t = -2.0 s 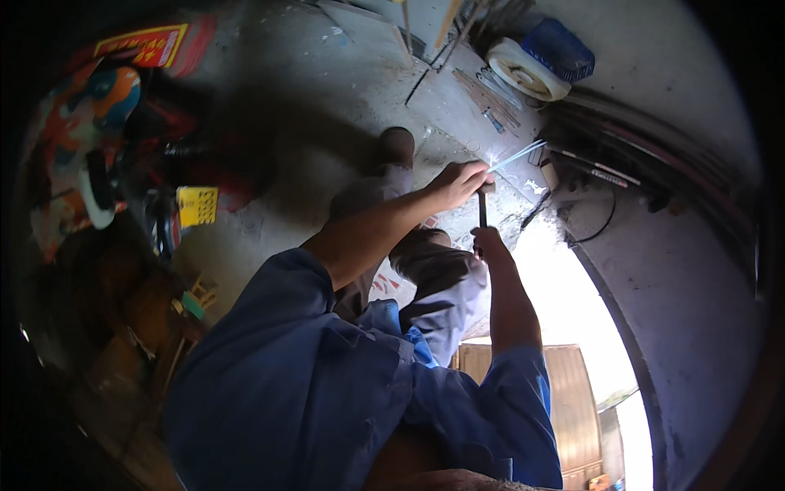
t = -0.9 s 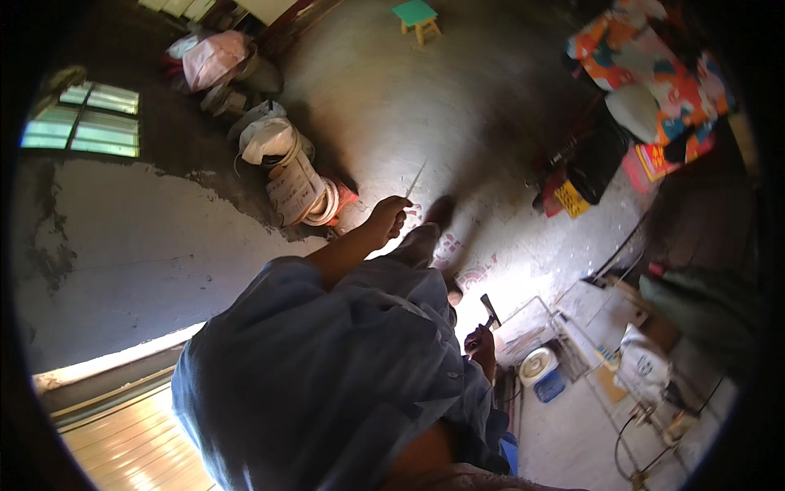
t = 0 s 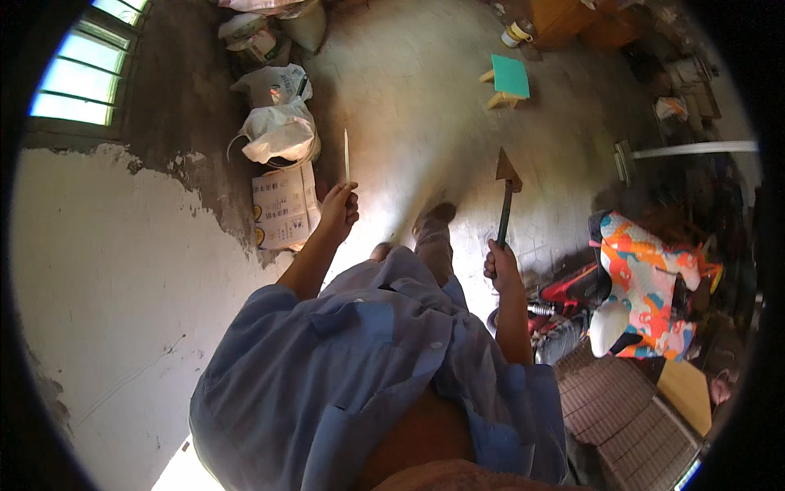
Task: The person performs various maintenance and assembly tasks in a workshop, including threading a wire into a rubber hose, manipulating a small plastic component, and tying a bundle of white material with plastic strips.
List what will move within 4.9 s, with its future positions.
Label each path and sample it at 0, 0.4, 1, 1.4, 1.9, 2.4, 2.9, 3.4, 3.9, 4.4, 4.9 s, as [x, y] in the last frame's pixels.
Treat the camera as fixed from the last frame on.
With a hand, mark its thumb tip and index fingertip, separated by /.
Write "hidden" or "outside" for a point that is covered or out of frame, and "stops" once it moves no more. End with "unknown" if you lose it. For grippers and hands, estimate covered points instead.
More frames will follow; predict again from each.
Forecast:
green-handled hatchet: [507, 204] [479, 148] [461, 13] outside outside outside outside outside outside outside hidden
loose white cable ties: [346, 157] [307, 167] [361, 100] [352, 8] outside outside [420, 2] [415, 1] outside outside outside
left hand: [349, 185]/[353, 187] [318, 184]/[320, 186] [366, 108]/[369, 109] [359, 15]/[363, 17] outside outside outside outside outside outside outside
right hand: [492, 240]/[494, 246] [483, 168]/[492, 172] [476, 29]/[481, 33] outside outside outside outside outside outside outside outside

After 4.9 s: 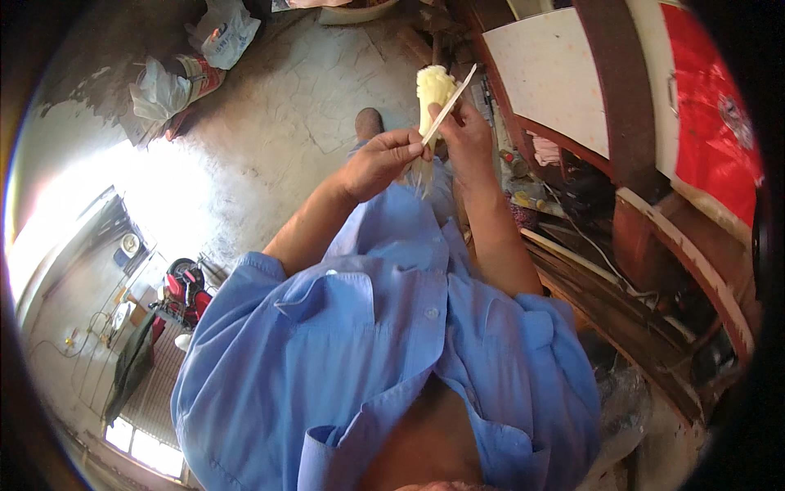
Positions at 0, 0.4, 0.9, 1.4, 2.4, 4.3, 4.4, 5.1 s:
loose white cable ties: [449, 106] [450, 70] [406, 138] [434, 110] [408, 87] [449, 105] [448, 96] [477, 128]
bundle of yellowish-white cable ties: [432, 108] [396, 112] [332, 137] [249, 142] [247, 191] [293, 225] [294, 224] [343, 191]
left hand: [416, 142]/[425, 155] [406, 127]/[425, 134] [357, 152]/[382, 150] [281, 166]/[286, 71] [255, 163]/[325, 155] [310, 192]/[354, 226] [312, 194]/[355, 228] [362, 190]/[394, 199]
right hand: [437, 104]/[435, 103] [470, 122]/[489, 90] [448, 130]/[426, 109] [419, 110]/[413, 81] [316, 141]/[328, 112] [346, 171]/[352, 151] [348, 169]/[355, 150] [379, 170]/[385, 154]

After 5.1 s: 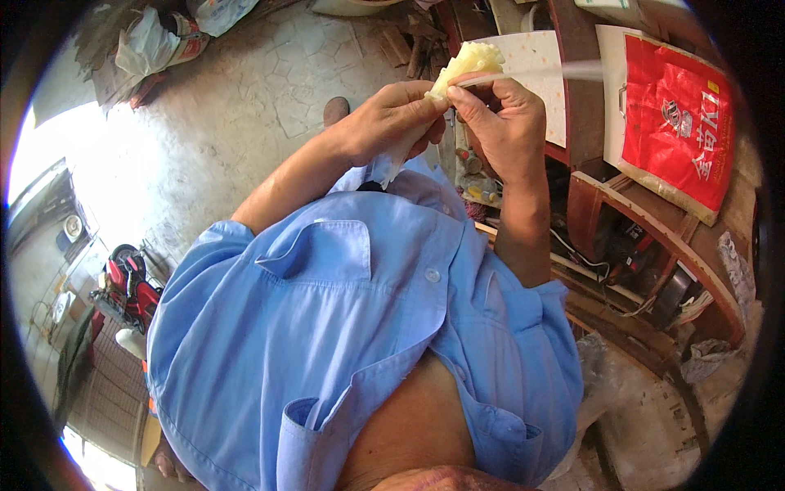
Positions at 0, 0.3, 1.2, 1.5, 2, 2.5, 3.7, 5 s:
loose white cable ties: [527, 74] [510, 52] [504, 66] [517, 62] [502, 67] hidden hidden hidden
bundle of yellowish-white cable ties: [444, 88] [444, 91] [443, 97] [445, 92] [452, 86] [460, 86] [482, 142] [491, 29]
left hand: [445, 98]/[449, 120] [445, 102]/[451, 119] [447, 116]/[449, 125] [445, 111]/[444, 118] [455, 110]/[453, 107] [459, 106]/[451, 108] [504, 116]/[484, 121] [274, 64]/[274, 70]
right hand: [454, 89]/[454, 83] [448, 91]/[450, 94] [444, 109]/[448, 108] [458, 88]/[457, 88] [456, 92]/[459, 90] [457, 92]/[460, 97] [478, 158]/[477, 150] [485, 27]/[481, 29]

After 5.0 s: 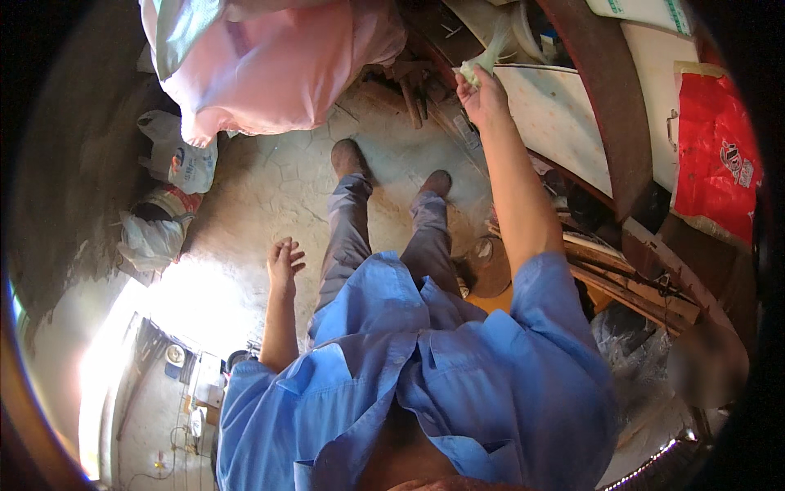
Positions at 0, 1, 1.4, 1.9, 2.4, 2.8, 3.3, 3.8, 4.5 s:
left hand: [288, 241]/[291, 238] [294, 244]/[299, 241] [311, 304]/[314, 297] [362, 330]/[364, 324] [287, 362]/[290, 357] [296, 357]/[298, 352] [257, 345]/[260, 343] [200, 386]/[202, 382] [162, 371]/[164, 368]
right hand: [475, 65]/[471, 65] [355, 227]/[352, 211] [373, 224]/[369, 209] [303, 290]/[300, 276] [230, 372]/[224, 363] [194, 373]/[192, 366] [164, 377]/[164, 370] [138, 380]/[137, 372] [95, 359]/[95, 353]

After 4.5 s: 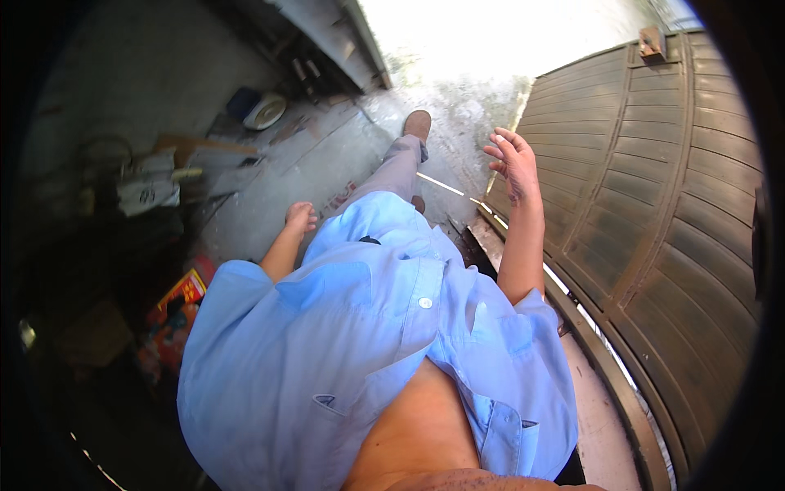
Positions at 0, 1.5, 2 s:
ribbed metal door: [638, 190] [690, 163] [689, 118]
left hand: [311, 202]/[313, 202] [658, 52]/[655, 61] [661, 40]/[650, 55]
right hand: [498, 137]/[496, 130] [628, 49]/[617, 59] [645, 41]/[631, 48]

